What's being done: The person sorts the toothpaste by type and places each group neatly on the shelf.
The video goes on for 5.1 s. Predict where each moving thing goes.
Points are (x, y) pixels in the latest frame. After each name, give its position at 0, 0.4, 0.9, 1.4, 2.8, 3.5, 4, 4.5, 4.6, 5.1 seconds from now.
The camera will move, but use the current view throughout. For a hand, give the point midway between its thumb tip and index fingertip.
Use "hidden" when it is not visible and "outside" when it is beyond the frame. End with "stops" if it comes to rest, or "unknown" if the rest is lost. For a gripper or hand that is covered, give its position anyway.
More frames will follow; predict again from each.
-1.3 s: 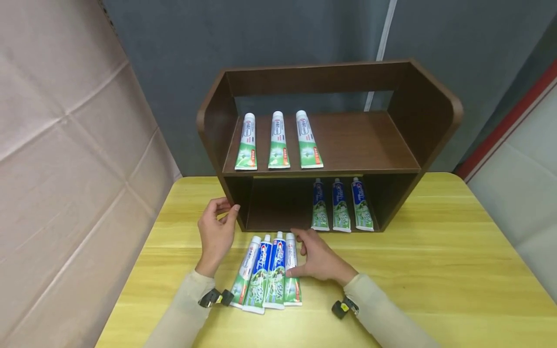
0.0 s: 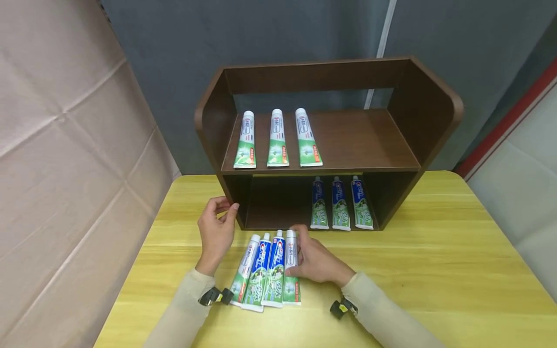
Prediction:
white and green toothpaste tube: (292, 269) (293, 269) (294, 267) (299, 264) (314, 253) (325, 237) (331, 221) (347, 201) (349, 197) (351, 181)
right hand: (287, 252) (288, 252) (288, 248) (291, 245) (307, 236) (321, 218) (327, 202) (342, 181) (345, 177) (348, 163)

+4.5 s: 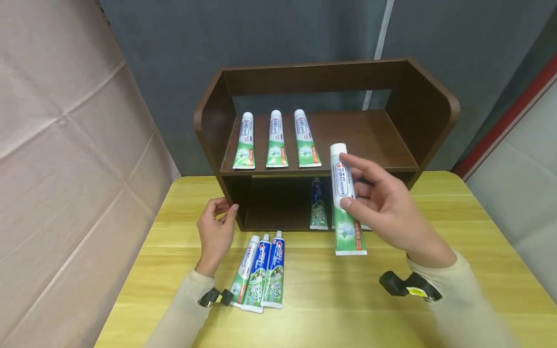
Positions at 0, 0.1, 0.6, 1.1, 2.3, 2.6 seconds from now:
white and green toothpaste tube: (345, 200) (347, 197) (349, 181) (348, 164) (343, 136) (340, 132)
right hand: (341, 181) (343, 177) (346, 163) (344, 147) (337, 119) (334, 116)

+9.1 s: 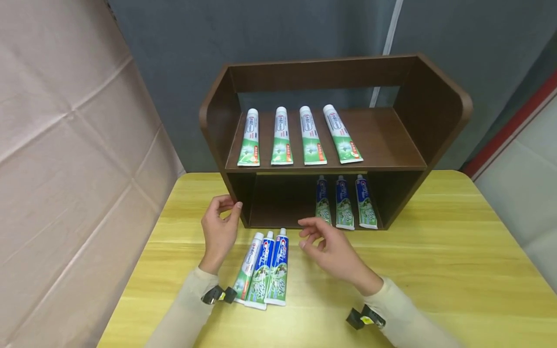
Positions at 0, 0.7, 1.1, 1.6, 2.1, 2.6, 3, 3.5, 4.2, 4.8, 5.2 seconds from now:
blue and green Crest toothpaste tube: (279, 268) (279, 268) (279, 268) (279, 268) (280, 268) (280, 266) (282, 264) (283, 267) (288, 263) (291, 250) (293, 240)
right hand: (298, 236) (289, 253) (286, 264) (283, 272) (278, 271) (280, 276) (281, 276) (283, 288) (287, 283) (292, 270) (294, 259)

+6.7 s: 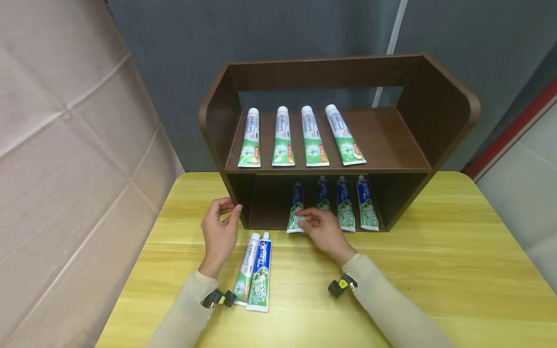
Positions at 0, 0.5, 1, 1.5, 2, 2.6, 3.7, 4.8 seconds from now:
right hand: (297, 221) (299, 215) (298, 216) (301, 215) (303, 215) (302, 220) (285, 249) (253, 289)

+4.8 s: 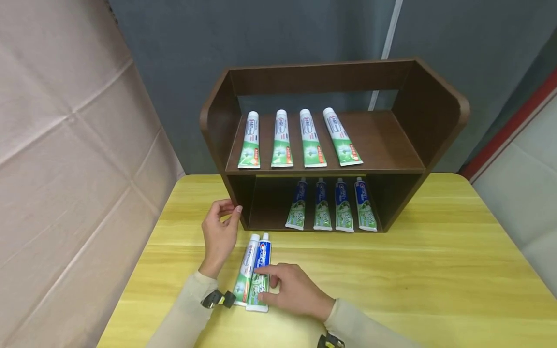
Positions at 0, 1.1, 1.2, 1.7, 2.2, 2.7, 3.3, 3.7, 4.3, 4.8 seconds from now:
blue and green Crest toothpaste tube: (261, 273) (267, 273) (267, 272) (270, 273) (272, 259) (273, 242) (275, 225) (275, 216) (273, 210) (270, 206)
right hand: (253, 289) (260, 292) (261, 291) (269, 291) (272, 277) (273, 258) (274, 238) (274, 229) (272, 219) (270, 214)

